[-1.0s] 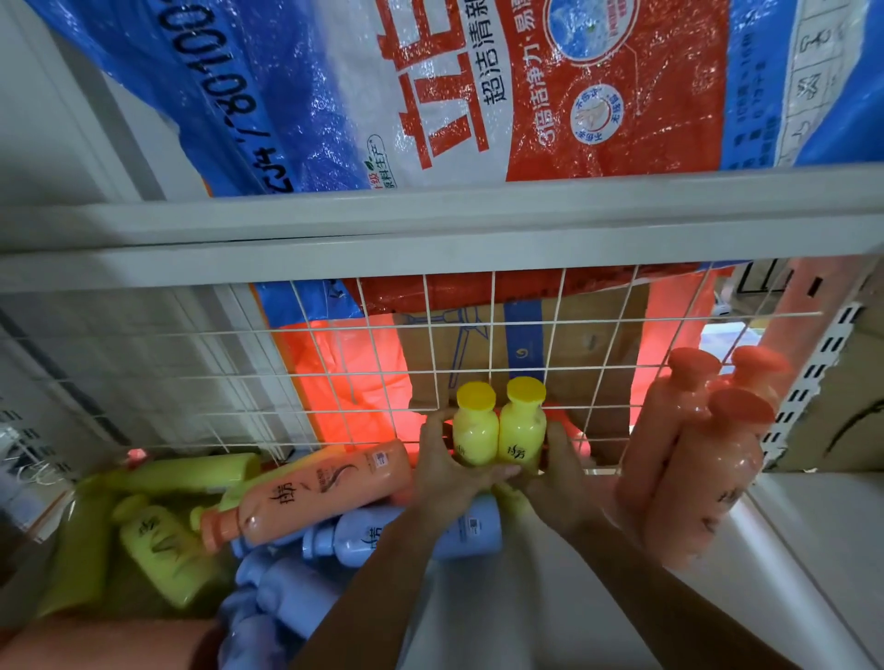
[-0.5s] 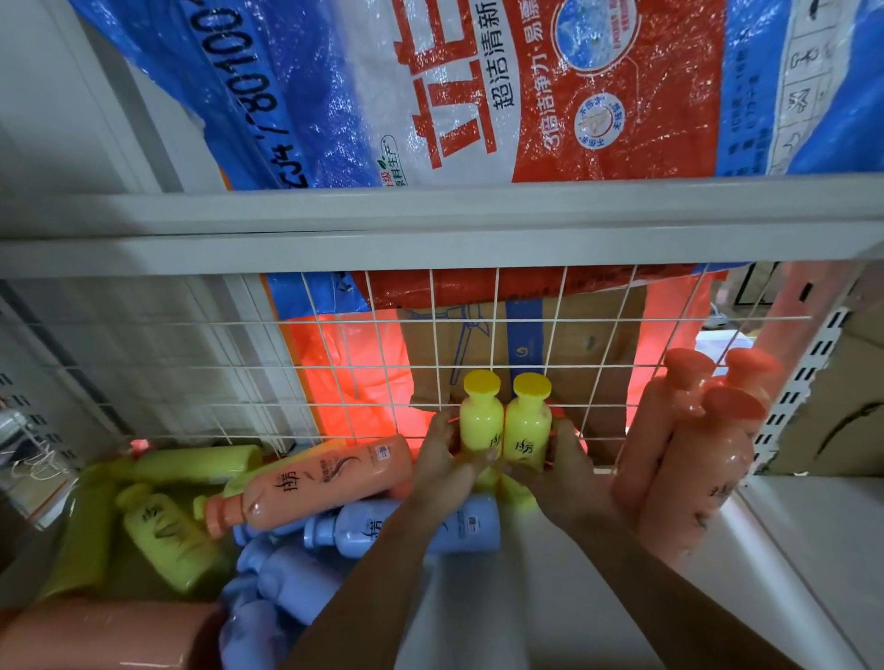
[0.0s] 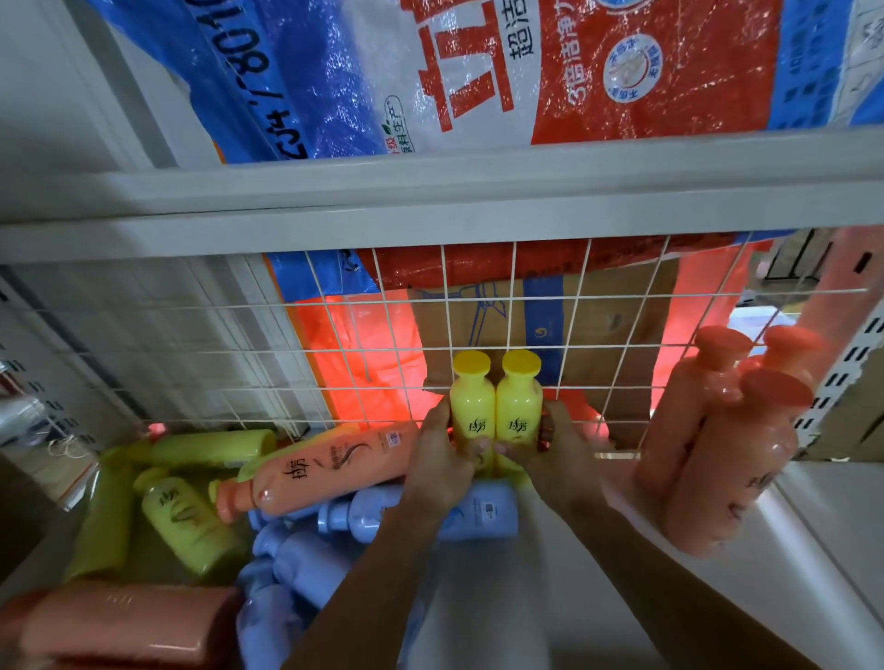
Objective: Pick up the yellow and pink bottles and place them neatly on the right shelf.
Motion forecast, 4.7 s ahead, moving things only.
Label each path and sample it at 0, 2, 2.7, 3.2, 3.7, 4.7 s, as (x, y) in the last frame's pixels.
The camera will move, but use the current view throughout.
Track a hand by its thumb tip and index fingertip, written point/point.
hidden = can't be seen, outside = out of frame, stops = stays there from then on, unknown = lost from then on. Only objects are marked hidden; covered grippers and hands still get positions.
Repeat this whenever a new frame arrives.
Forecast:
pink bottle: (320, 470) (282, 372) outside outside outside outside
pink bottle: (124, 622) (100, 452) (545, 527) outside (874, 565) (835, 552)
left hand: (481, 444)/(472, 401) (180, 453)/(71, 420) unknown
right hand: (495, 451)/(521, 414) (279, 433)/(309, 368) (846, 469)/outside outside (873, 612)/(860, 499) (852, 576)/(856, 492)

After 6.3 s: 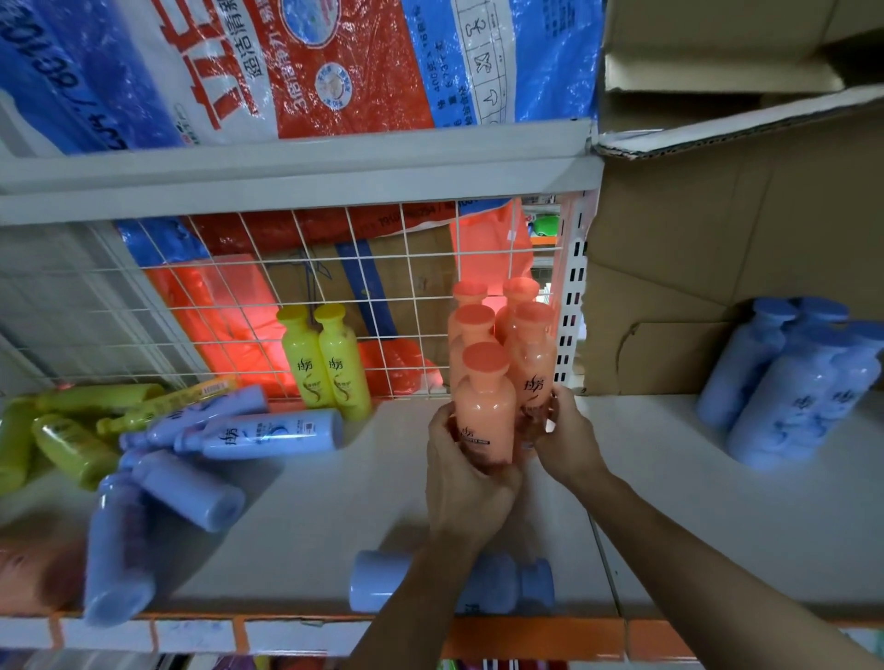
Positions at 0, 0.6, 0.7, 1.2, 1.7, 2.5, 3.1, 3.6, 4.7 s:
pink bottle: (533, 366) (524, 341) stops
pink bottle: (485, 414) (534, 418) (533, 416) (538, 410) (547, 408) (498, 414) stops
small blue bottle: (463, 584) (463, 584) (463, 584) (463, 584) (471, 550) (746, 389) (850, 411) (839, 415) (815, 413)
left hand: (526, 457)/(469, 400) (542, 471)/(504, 417) (525, 458)/(506, 415) (446, 467)/(455, 446) (494, 585)/(495, 514) (800, 400)/(765, 348) outside/(832, 378) outside/(842, 400) (871, 455)/(788, 400)
right hand: (529, 425)/(535, 391) (530, 470)/(527, 417) (521, 477)/(529, 414) (515, 448)/(553, 403) (512, 457)/(556, 416) (837, 431)/(867, 436) (853, 421)/(866, 389) (852, 417)/(848, 381) (841, 414)/(852, 395)

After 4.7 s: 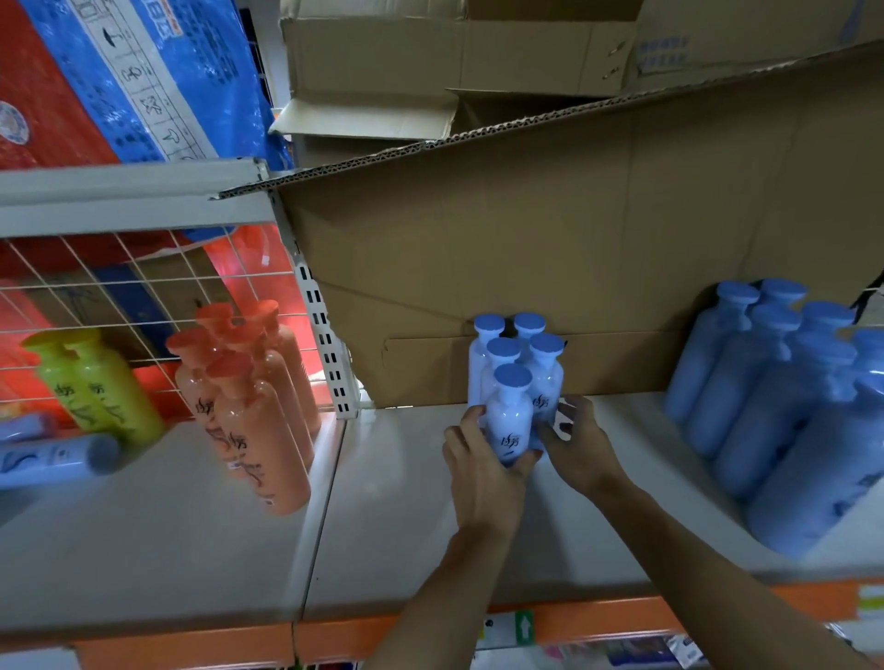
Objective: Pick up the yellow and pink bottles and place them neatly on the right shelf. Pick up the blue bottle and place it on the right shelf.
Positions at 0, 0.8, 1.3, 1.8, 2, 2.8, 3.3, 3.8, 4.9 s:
small blue bottle: (510, 419) hidden hidden hidden hidden (504, 397) stops
small blue bottle: outside outside outside outside outside (163, 492) (447, 477) (532, 458) (512, 463)
small blue bottle: outside outside outside outside outside (239, 499) (533, 497) (597, 452) (560, 440)
left hand: (542, 454)/(486, 408) outside outside outside outside (156, 510)/(175, 452) (479, 498)/(445, 434) (578, 473)/(533, 428) (551, 507)/(503, 454)
right hand: (536, 418)/(559, 400) (43, 556)/(79, 506) outside outside outside (189, 534)/(205, 524) (487, 528)/(513, 515) (577, 482)/(593, 464) (559, 477)/(559, 440)

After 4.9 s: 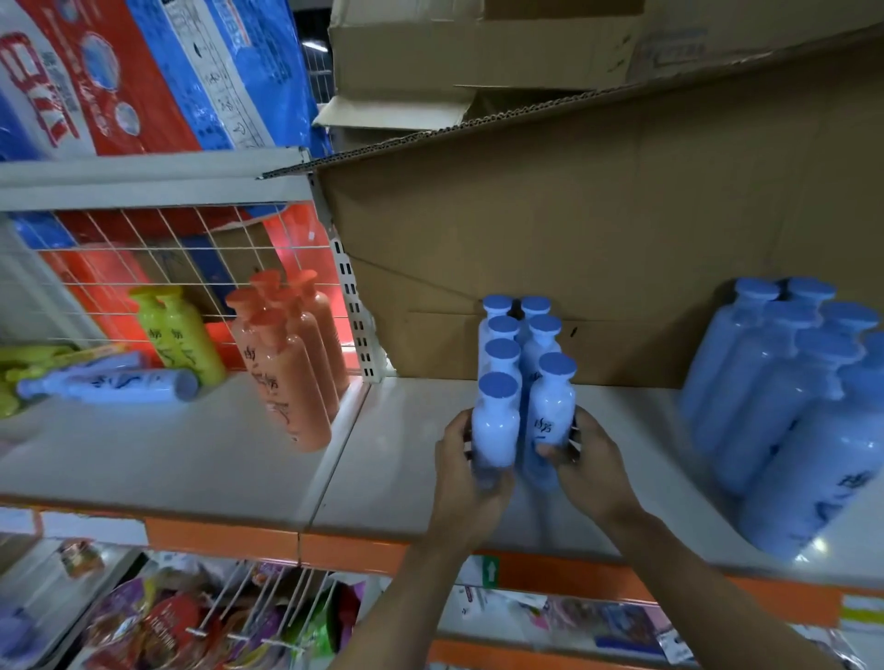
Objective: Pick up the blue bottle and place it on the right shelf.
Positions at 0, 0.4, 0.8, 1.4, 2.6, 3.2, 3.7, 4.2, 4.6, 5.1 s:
small blue bottle: (550, 414) (545, 405) (543, 391) (542, 388) hidden hidden hidden hidden hidden hidden
large blue bottle: (127, 387) (127, 387) (127, 387) (127, 387) (127, 387) (134, 377) (151, 393) (153, 413) (169, 384) (454, 522)
small blue bottle: (83, 373) (83, 373) (83, 373) (83, 373) (83, 373) (83, 373) (86, 370) (60, 379) (91, 354) (348, 428)
left hand: (523, 466)/(485, 415) (510, 460)/(477, 407) (508, 461)/(484, 403) (507, 459)/(481, 401) outside (18, 373)/(44, 369) (68, 358)/(69, 353) (62, 354)/(55, 364) (115, 371)/(55, 325) (352, 470)/(323, 391)
right hand: (542, 446)/(547, 412) (536, 438)/(550, 396) (534, 427)/(543, 399) (529, 427)/(549, 398) (35, 436)/(68, 402) (67, 385)/(85, 378) (89, 439)/(125, 400) (121, 412)/(133, 385) (115, 399)/(150, 376) (373, 502)/(450, 500)

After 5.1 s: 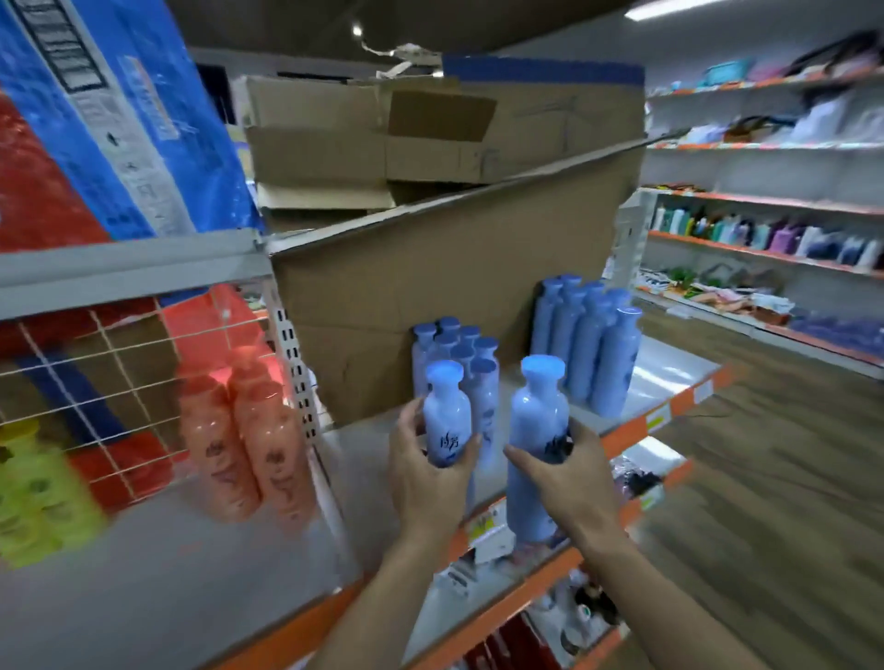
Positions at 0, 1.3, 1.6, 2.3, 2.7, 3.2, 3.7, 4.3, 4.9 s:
large blue bottle: (537, 442) (655, 345) (647, 350) stops
small blue bottle: (446, 421) (595, 353) (593, 358) (565, 371) (565, 374) (542, 374) (508, 393) stops
left hand: (481, 436)/(432, 397) (622, 354)/(596, 334) (615, 360)/(602, 340) (589, 374)/(562, 353) (596, 372)/(554, 360) (564, 385)/(541, 355) (501, 411)/(467, 392) (503, 408)/(460, 395) (506, 417)/(465, 394)
right hand: (504, 447)/(535, 426) (647, 352)/(657, 340) (651, 369)/(651, 341) (642, 371)/(644, 344) (658, 337)/(669, 317) (550, 381)/(539, 365) (515, 392)/(505, 379) (509, 412)/(507, 380) (508, 409)/(510, 378)

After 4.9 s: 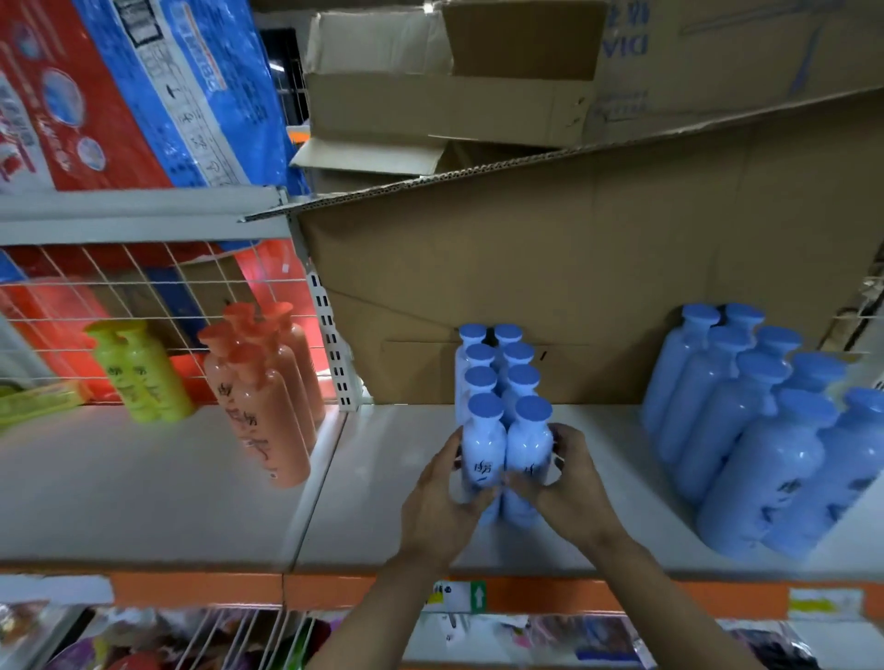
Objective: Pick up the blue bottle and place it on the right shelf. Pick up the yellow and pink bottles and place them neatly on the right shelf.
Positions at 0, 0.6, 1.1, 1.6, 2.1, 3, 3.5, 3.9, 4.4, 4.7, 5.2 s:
yellow bottle: hidden outside outside outside outside outside (74, 365) (113, 386) (105, 393) stops
yellow bottle: hidden outside outside outside outside outside (128, 369) (150, 388) (135, 392) stops
left hand: (501, 482)/(468, 428) (84, 433)/(88, 424) outside outside outside outside (53, 386)/(37, 350) (94, 404)/(80, 371) (93, 416)/(84, 383) (70, 418)/(83, 382) (91, 419)/(69, 386)
right hand: (507, 473)/(539, 431) (162, 425)/(173, 409) outside outside outside outside (76, 392)/(96, 368) (103, 415)/(133, 383) (73, 425)/(119, 387) (77, 422)/(117, 384) (88, 420)/(120, 387)

